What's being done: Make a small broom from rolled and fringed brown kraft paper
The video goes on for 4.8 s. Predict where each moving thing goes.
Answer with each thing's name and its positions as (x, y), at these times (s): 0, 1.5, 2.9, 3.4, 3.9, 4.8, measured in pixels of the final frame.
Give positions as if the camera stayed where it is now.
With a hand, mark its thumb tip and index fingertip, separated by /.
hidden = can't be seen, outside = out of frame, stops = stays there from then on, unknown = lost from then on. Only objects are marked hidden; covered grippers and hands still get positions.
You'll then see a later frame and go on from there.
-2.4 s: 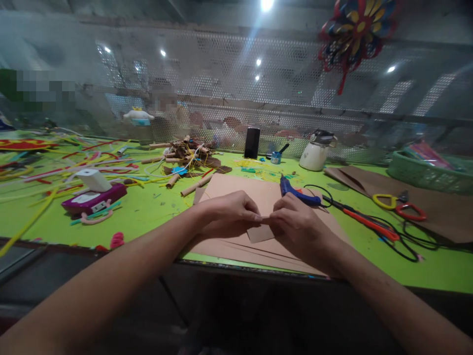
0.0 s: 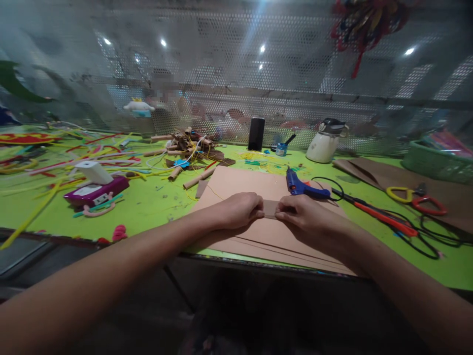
small folded brown kraft paper piece: (270, 208) (269, 209) (269, 209) (270, 215) (269, 222) (271, 218)
left hand: (262, 213)/(259, 215) (267, 217)/(272, 218) (254, 216)/(249, 223) (258, 199)/(260, 205) (262, 208)/(260, 213) (259, 208)/(257, 215)
right hand: (281, 215)/(284, 222) (280, 218)/(275, 223) (284, 223)/(288, 228) (287, 205)/(282, 212) (280, 215)/(282, 222) (291, 217)/(292, 223)

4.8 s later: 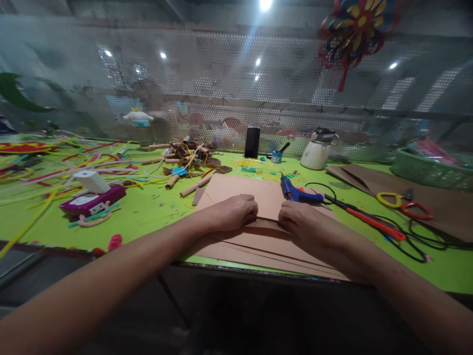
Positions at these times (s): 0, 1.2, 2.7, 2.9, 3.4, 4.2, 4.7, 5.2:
small folded brown kraft paper piece: (268, 225) (263, 227) (263, 227) (262, 221) (267, 233) (268, 222) (269, 236) (270, 236)
left hand: (255, 216)/(254, 222) (264, 216)/(261, 222) (250, 218)/(252, 220) (248, 210)/(251, 213) (259, 237)/(254, 240) (259, 225)/(255, 226) (258, 243)/(255, 247) (260, 238)/(259, 239)
right hand: (287, 224)/(287, 230) (274, 221)/(268, 219) (275, 219)/(275, 225) (279, 213)/(276, 219) (279, 235)/(280, 242) (284, 231)/(285, 240) (281, 244)/(285, 254) (282, 240)/(283, 244)

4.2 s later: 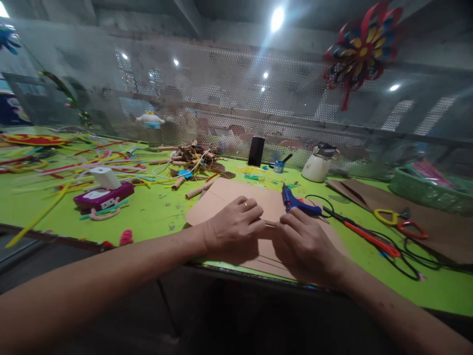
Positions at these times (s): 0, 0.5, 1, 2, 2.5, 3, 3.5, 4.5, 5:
small folded brown kraft paper piece: (270, 228) (270, 241) (270, 241) (270, 242) (270, 243) (268, 241) stops
left hand: (261, 230)/(257, 231) (259, 247)/(256, 251) (261, 242)/(260, 244) (260, 245)/(256, 246) (260, 245)/(255, 249) (256, 246)/(255, 246) (259, 246)/(253, 245) (256, 244)/(249, 241) (253, 245)/(249, 241)
right hand: (284, 238)/(285, 246) (281, 250)/(284, 260) (282, 246)/(282, 251) (283, 248)/(285, 251) (283, 246)/(287, 252) (281, 248)/(284, 252) (273, 248)/(279, 253) (278, 248)/(281, 252) (278, 249)/(281, 250)

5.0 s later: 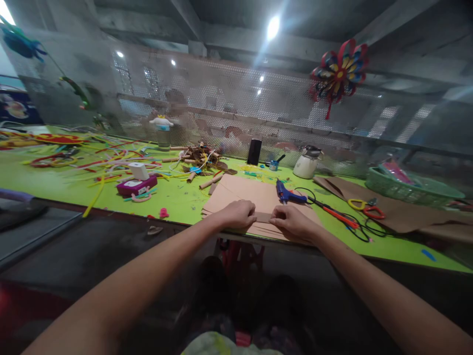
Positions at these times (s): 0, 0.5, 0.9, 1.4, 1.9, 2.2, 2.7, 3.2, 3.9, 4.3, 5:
left hand: (254, 218)/(251, 217) (258, 223)/(258, 226) (259, 225)/(257, 226) (260, 205)/(262, 209) (260, 213)/(259, 214) (259, 211)/(258, 215) (252, 210)/(252, 215) (253, 213)/(254, 216) (262, 216)/(256, 217) (261, 216)/(257, 217) (256, 216)/(255, 217)
right hand: (272, 221)/(274, 223) (273, 223)/(270, 227) (270, 227)/(273, 232) (277, 210)/(275, 215) (268, 214)/(266, 218) (274, 217)/(271, 220) (273, 218)/(276, 221) (271, 223)/(274, 225) (270, 217)/(270, 220) stops

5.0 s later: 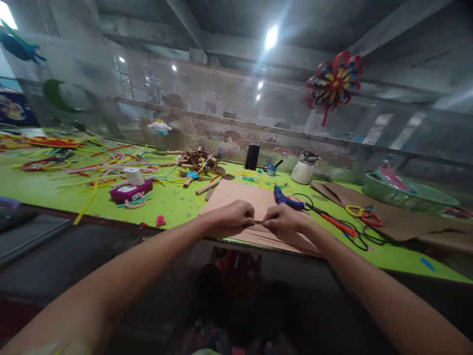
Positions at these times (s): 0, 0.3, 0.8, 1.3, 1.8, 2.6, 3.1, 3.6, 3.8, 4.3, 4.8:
small folded brown kraft paper piece: (259, 223) (259, 222) (260, 213) (257, 222) stops
left hand: (253, 224)/(252, 224) (250, 223)/(251, 224) (246, 209)/(250, 211) (249, 225)/(247, 228) (252, 222)/(251, 222) (255, 222)/(253, 222) (257, 225)/(257, 228) (255, 227)/(259, 229) (253, 226)/(262, 228) (246, 230)/(246, 232) (245, 225)/(239, 228)
right hand: (265, 225)/(265, 228) (266, 225)/(267, 228) (271, 214)/(267, 218) (266, 229)/(264, 231) (267, 225)/(267, 228) (265, 225)/(267, 228) (266, 226)/(266, 226) (267, 225)/(262, 227) (267, 226)/(265, 232) (273, 230)/(267, 232) (272, 229)/(273, 235)

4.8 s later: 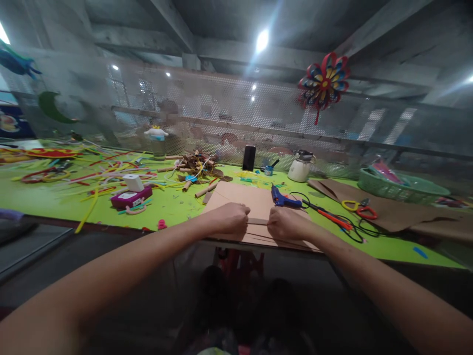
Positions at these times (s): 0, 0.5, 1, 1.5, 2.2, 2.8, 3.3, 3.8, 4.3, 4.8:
left hand: (244, 225)/(239, 229) (244, 213)/(247, 217) (249, 220)/(251, 223) (253, 222)/(251, 224) (248, 226)/(244, 227) (249, 231)/(246, 232) (253, 224)/(249, 222) (252, 224)/(250, 223) (253, 222)/(251, 223) (252, 214)/(250, 215)
right hand: (270, 228)/(272, 233) (269, 218)/(267, 224) (265, 223)/(264, 225) (260, 223)/(261, 227) (268, 227)/(271, 227) (270, 232)/(272, 232) (271, 240)/(272, 239) (268, 220)/(267, 226) (264, 223)/(264, 226) (261, 215)/(261, 217)

